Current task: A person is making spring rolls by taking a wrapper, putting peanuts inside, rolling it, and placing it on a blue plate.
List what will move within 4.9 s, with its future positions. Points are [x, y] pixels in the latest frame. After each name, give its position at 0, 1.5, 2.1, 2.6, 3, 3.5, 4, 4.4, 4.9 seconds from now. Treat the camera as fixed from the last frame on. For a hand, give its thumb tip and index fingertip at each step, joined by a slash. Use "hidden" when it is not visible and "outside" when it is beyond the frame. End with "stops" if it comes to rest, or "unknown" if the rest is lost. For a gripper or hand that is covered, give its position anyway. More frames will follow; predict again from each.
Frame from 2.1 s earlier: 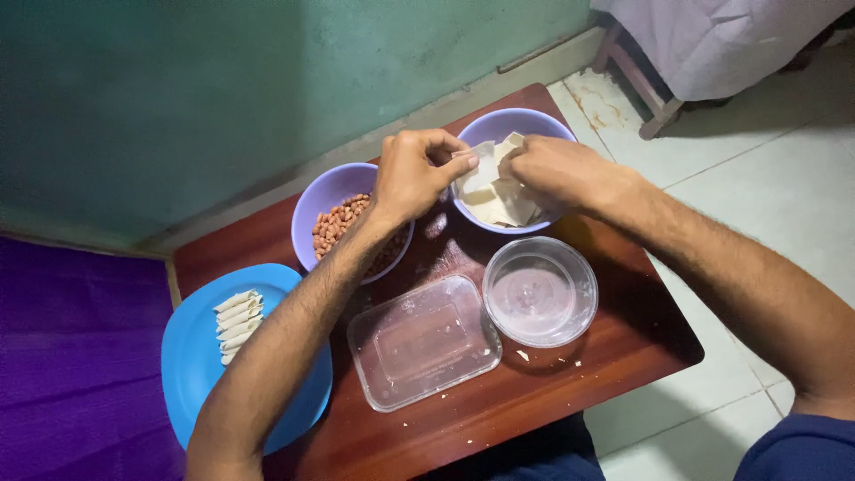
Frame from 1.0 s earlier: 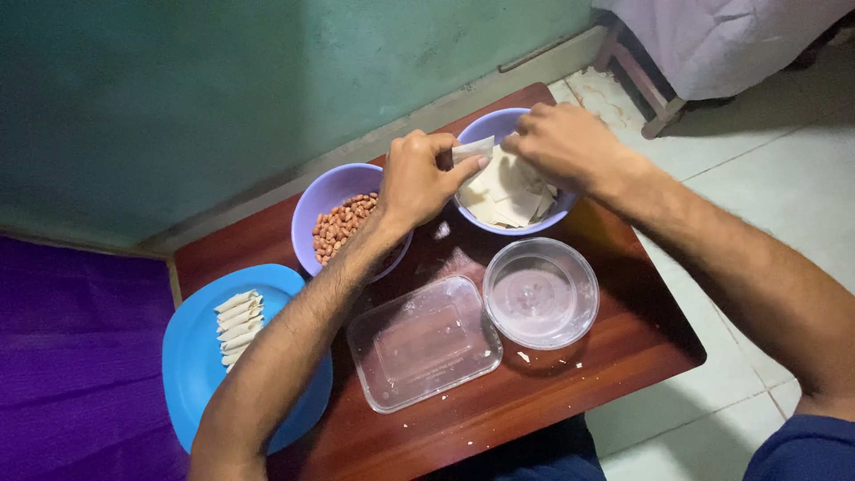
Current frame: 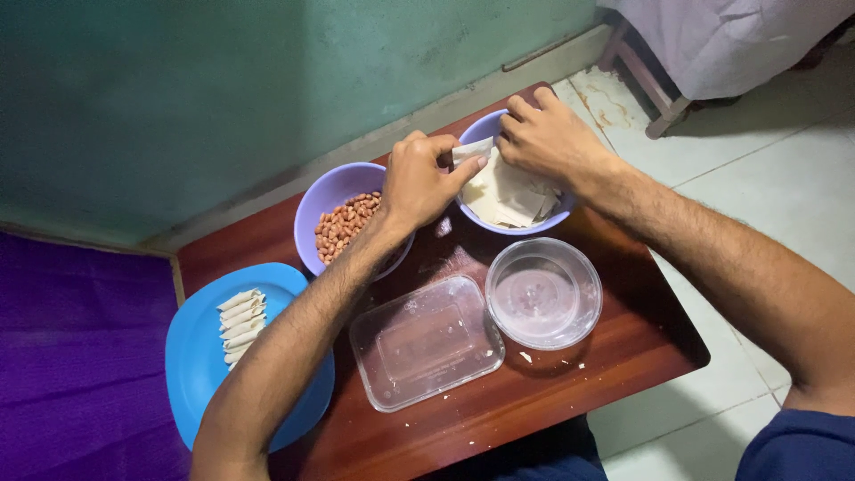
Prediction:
small cream pastry wrapper: hidden hidden hidden hidden hidden hidden hidden [532, 126] [463, 192]
small cream pastry wrapper: [473, 152] [476, 157] [509, 165] [492, 193] [484, 192] [487, 197] [493, 198] hidden hidden
left hand: [484, 158]/[460, 171] [488, 165]/[470, 167] [515, 178]/[513, 161] [491, 195]/[489, 188] [491, 205]/[494, 194] [490, 204]/[489, 192] [491, 203]/[489, 194] [505, 179]/[507, 156] [471, 213]/[466, 214]
right hand: [521, 144]/[519, 142] [520, 151]/[517, 124] [536, 159]/[541, 152] [534, 152]/[530, 150] [524, 147]/[522, 151] [527, 154]/[526, 162] [521, 149]/[519, 152] [538, 109]/[534, 98] [473, 207]/[454, 155]

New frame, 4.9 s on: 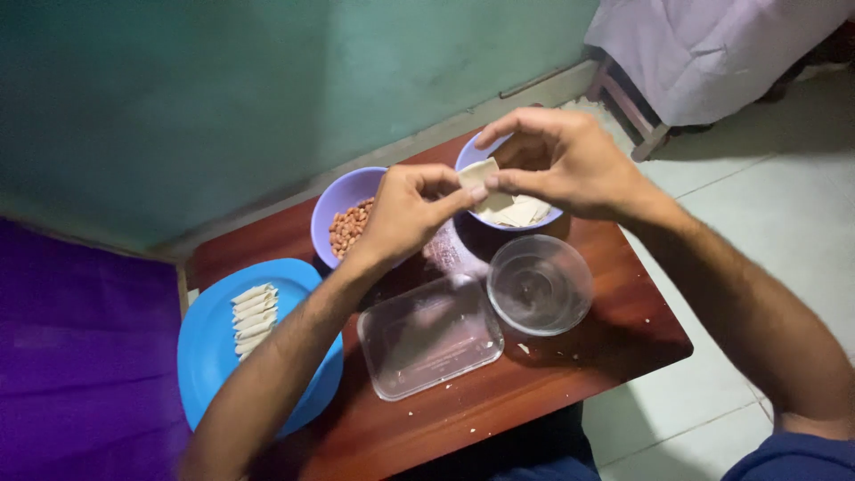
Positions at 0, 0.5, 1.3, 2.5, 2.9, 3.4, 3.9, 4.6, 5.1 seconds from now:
small cream pastry wrapper: [478, 176] [435, 327] [409, 389] [417, 387] [419, 373] [406, 350] [414, 351] [399, 348] [393, 350]
left hand: [483, 195]/[479, 197] [421, 319]/[417, 319] [407, 409]/[410, 430] [402, 385]/[411, 407] [410, 375]/[413, 400] [398, 339]/[399, 363] [396, 354]/[395, 347] [388, 354]/[375, 334] [380, 349]/[371, 329]
right hand: [487, 188]/[472, 143] [422, 319]/[392, 268] [424, 380]/[424, 359] [419, 366]/[422, 368] [406, 355]/[410, 350] [402, 323]/[392, 314] [412, 335]/[412, 335] [407, 348]/[407, 352] [404, 368]/[399, 348]

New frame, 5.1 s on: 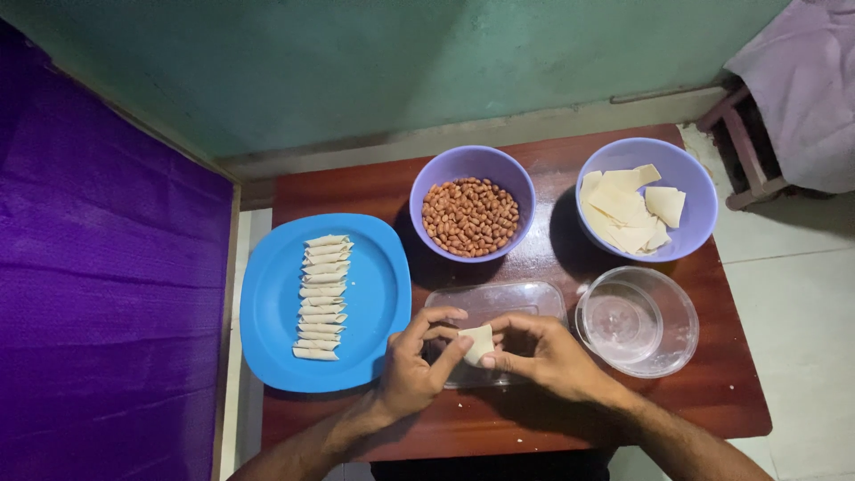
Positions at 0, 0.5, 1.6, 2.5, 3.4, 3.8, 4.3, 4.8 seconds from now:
left hand: [468, 341]/[462, 317] [477, 345]/[473, 326] [470, 341]/[462, 329] [471, 349]/[471, 337] [479, 350]/[484, 343] [478, 357]/[486, 348] [483, 350]/[482, 352] [485, 349]/[482, 352]
right hand: [482, 364]/[479, 341] [491, 343]/[475, 335] [492, 335]/[488, 333] [477, 365]/[470, 345] [493, 334]/[491, 335] [505, 323]/[491, 339] [503, 330]/[498, 321] [501, 333]/[505, 334]

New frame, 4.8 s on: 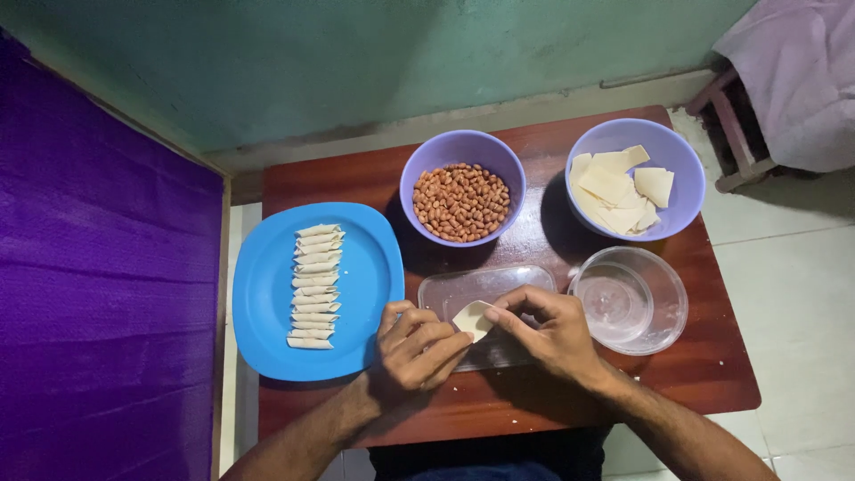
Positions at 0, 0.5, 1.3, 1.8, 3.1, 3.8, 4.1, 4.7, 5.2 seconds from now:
left hand: [471, 332]/[468, 334] [475, 331]/[469, 333] [473, 345]/[468, 341] [473, 347]/[462, 349] [480, 364]/[461, 348] [483, 356]/[469, 346] [449, 262]/[443, 242] [441, 215]/[447, 180] [440, 201]/[444, 184]
right hand: [487, 316]/[492, 317] [492, 315]/[485, 308] [485, 324]/[479, 312] [479, 335]/[473, 317] [502, 254]/[479, 230] [462, 183]/[457, 185] [455, 178]/[455, 163] [461, 229]/[459, 186] [468, 210]/[469, 185]

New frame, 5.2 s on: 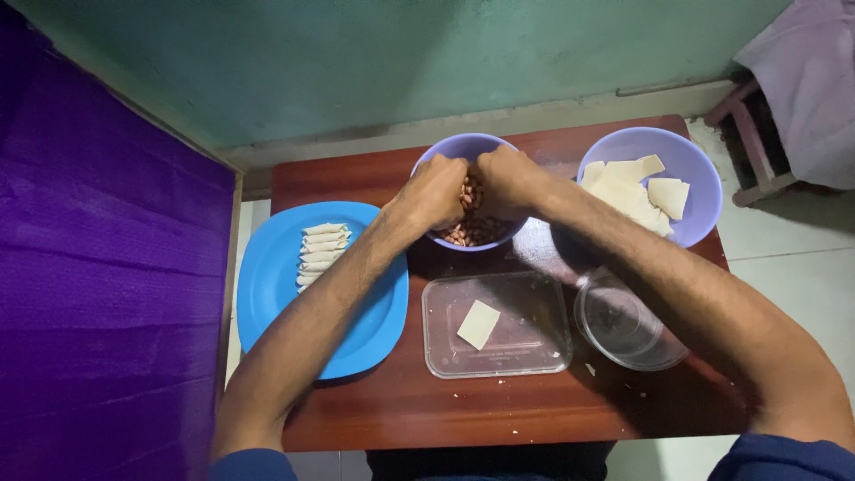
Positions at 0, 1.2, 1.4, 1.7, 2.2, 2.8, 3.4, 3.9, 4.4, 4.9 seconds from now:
left hand: [452, 201]/[457, 184] [434, 200]/[434, 195] [436, 191]/[427, 193] [432, 190]/[428, 190] [426, 190]/[423, 187] [450, 230]/[448, 187] [458, 218]/[457, 203] [459, 203]/[472, 187] [452, 207]/[463, 191] [454, 207]/[465, 193]
right hand: [480, 211]/[482, 186] [486, 181]/[482, 181] [487, 186]/[493, 186] [482, 198]/[469, 180] [478, 213]/[452, 195] [477, 188]/[459, 163] [481, 179]/[473, 172] [505, 187]/[490, 172] [503, 195]/[486, 185] [501, 193]/[486, 182]

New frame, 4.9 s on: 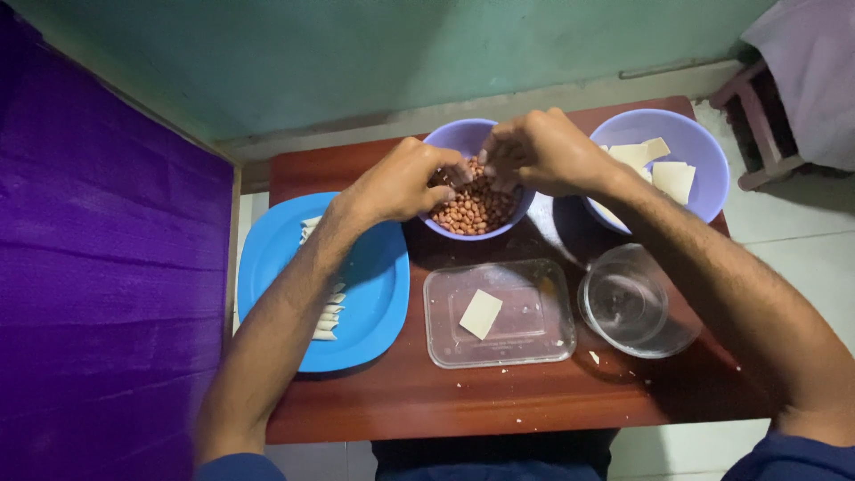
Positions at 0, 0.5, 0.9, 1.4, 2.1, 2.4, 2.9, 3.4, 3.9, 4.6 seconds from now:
left hand: [454, 196]/[466, 182] [443, 183]/[457, 171] [437, 175]/[447, 163] [432, 165]/[443, 152] [429, 177]/[441, 165] [430, 175]/[436, 162] [450, 198]/[453, 171] [443, 212]/[429, 174] [455, 192]/[449, 182] [447, 192]/[446, 178]
right hand: [502, 182]/[487, 170] [492, 178]/[492, 171] [496, 172]/[485, 169] [502, 184]/[492, 180] [467, 204]/[459, 179] [460, 173]/[444, 163] [496, 168]/[492, 170] [498, 210]/[502, 190] [479, 209]/[472, 171] [475, 196]/[472, 176]

